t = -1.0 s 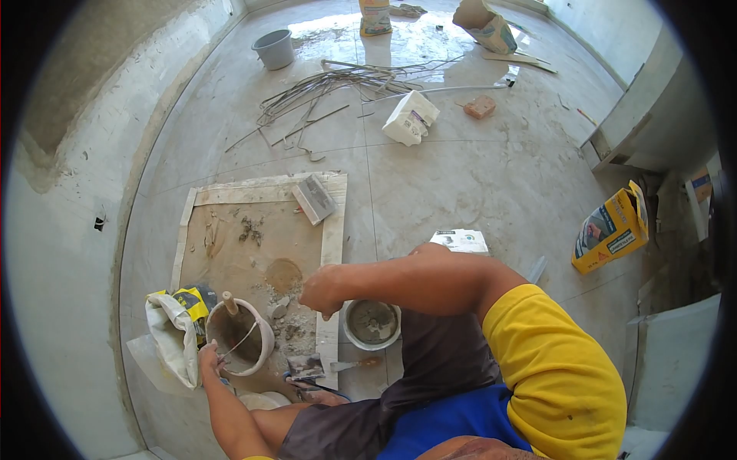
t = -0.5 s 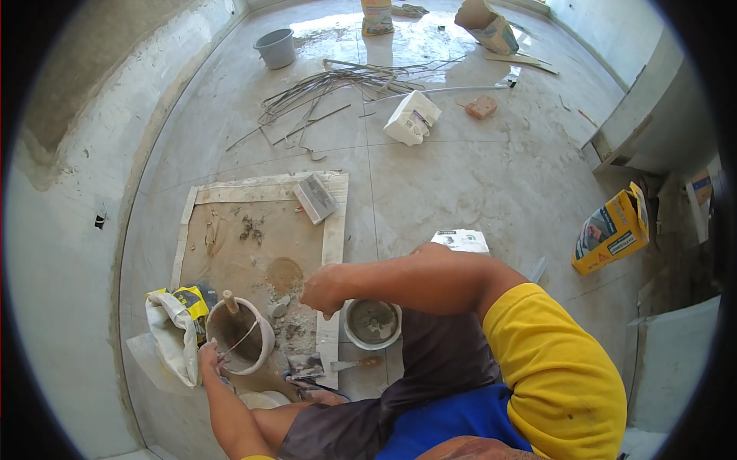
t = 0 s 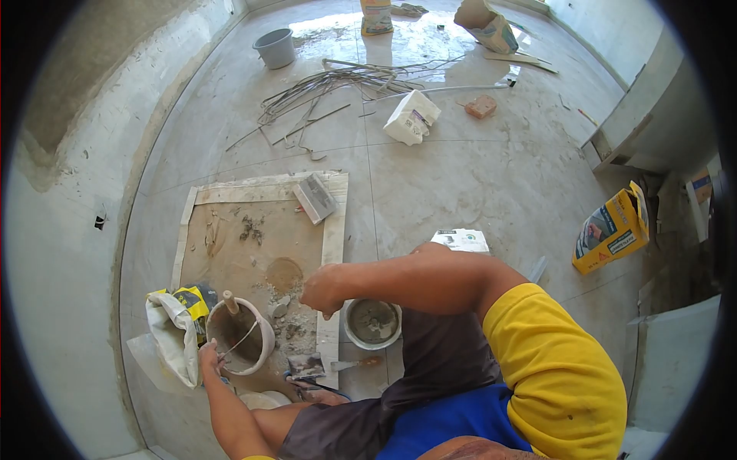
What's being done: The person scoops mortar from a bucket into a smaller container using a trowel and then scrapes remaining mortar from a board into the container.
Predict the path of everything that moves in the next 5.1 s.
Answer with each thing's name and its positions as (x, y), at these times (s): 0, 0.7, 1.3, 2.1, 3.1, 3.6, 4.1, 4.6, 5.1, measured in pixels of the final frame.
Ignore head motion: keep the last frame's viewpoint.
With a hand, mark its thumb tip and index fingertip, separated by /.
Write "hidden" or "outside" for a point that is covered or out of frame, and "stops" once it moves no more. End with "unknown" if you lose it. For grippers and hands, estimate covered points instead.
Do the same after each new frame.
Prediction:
right hand: (332, 317)/(316, 303) (330, 317)/(324, 301) (335, 328)/(323, 313) (338, 337)/(327, 324) stops

